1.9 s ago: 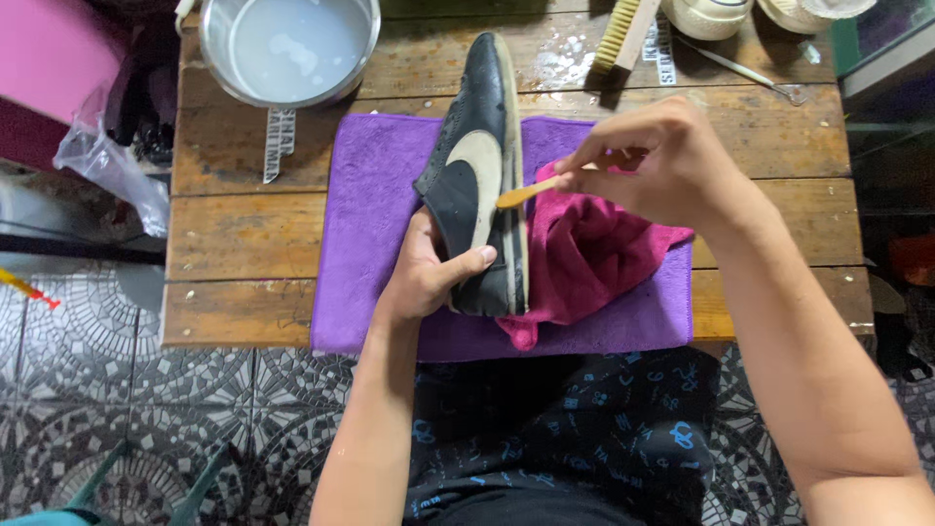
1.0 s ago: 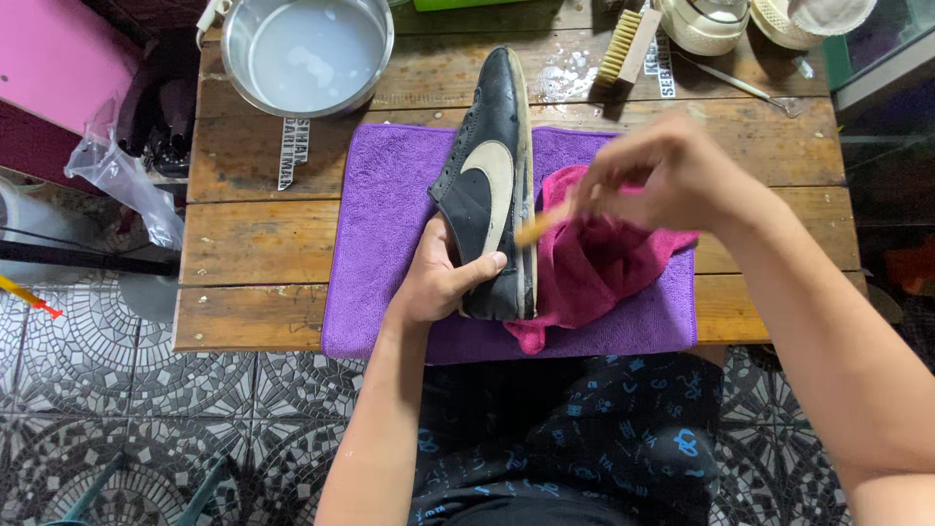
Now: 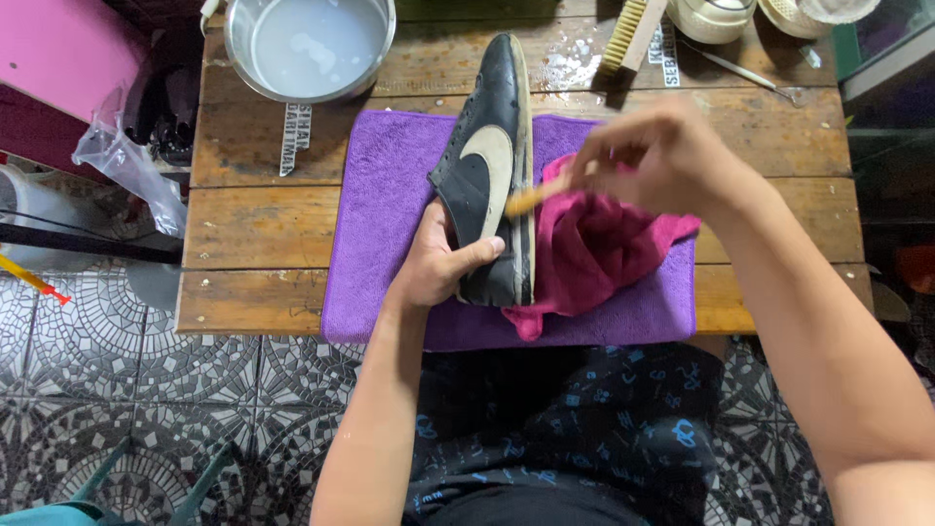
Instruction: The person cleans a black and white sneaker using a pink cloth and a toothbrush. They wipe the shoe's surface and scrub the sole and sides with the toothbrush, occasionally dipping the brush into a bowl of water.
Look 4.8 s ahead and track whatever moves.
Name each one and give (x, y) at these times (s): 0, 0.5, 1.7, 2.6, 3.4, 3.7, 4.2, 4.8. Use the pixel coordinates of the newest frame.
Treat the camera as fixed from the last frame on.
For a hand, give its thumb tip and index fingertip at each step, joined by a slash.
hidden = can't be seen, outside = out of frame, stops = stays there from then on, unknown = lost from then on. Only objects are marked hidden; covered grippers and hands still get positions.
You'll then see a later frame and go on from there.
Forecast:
black and white sneaker: (491, 175) (482, 171) (450, 170) (487, 127) (493, 124) (491, 125) (491, 131) (486, 133)
wooden toothbrush: (560, 184) (595, 136) (586, 155) (571, 130) (567, 146) (568, 144) (577, 147) (580, 141)
pink cloth: (602, 245) (592, 243) (593, 149) (583, 232) stops
purple towel: (511, 231) (511, 231) (518, 214) (516, 204) stops
left hand: (506, 239)/(500, 206) (502, 232)/(495, 198) (449, 226)/(435, 170) (496, 186)/(498, 150) (499, 193)/(506, 143) (497, 193)/(505, 146) (495, 189)/(502, 138) (491, 192)/(496, 141)
right hand: (566, 195)/(573, 194) (571, 159)/(594, 136) (570, 192)/(598, 152) (546, 89)/(587, 117) (544, 122)/(587, 157) (546, 117)/(585, 153) (564, 102)/(592, 144) (566, 95)/(594, 136)

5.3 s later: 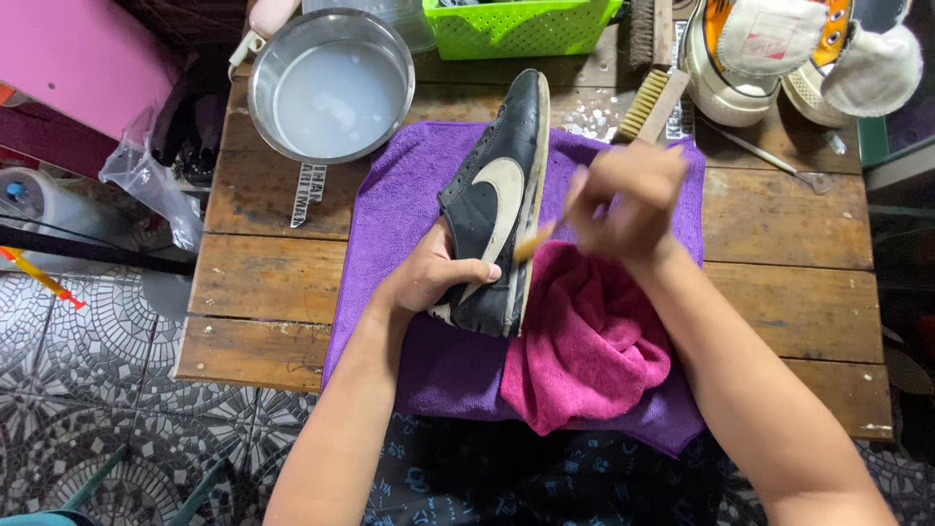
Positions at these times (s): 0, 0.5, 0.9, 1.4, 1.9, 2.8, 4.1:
wooden toothbrush: (583, 209) (596, 191) (591, 206) (587, 219) (574, 257) (581, 260) (563, 249)
right hand: (576, 170)/(605, 212) (591, 159)/(615, 203) (583, 171)/(613, 209) (574, 190)/(604, 227) (551, 225)/(589, 262) (546, 251)/(587, 284) (532, 235)/(569, 265)

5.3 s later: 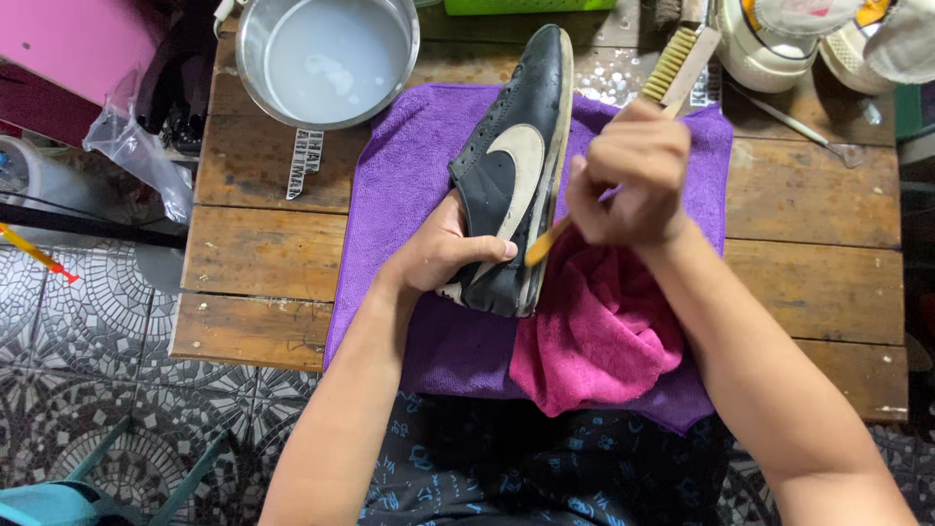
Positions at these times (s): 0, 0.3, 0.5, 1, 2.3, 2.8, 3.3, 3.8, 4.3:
wooden toothbrush: (590, 205) (593, 202) (595, 200) (590, 222) (612, 163) (602, 200) (609, 189) (611, 166) (604, 208)
right hand: (568, 166)/(610, 207) (565, 175)/(607, 212) (570, 171)/(606, 212) (569, 175)/(603, 218) (602, 126)/(626, 176) (582, 155)/(614, 198) (591, 144)/(624, 189) (598, 137)/(626, 183) (589, 163)/(619, 205)

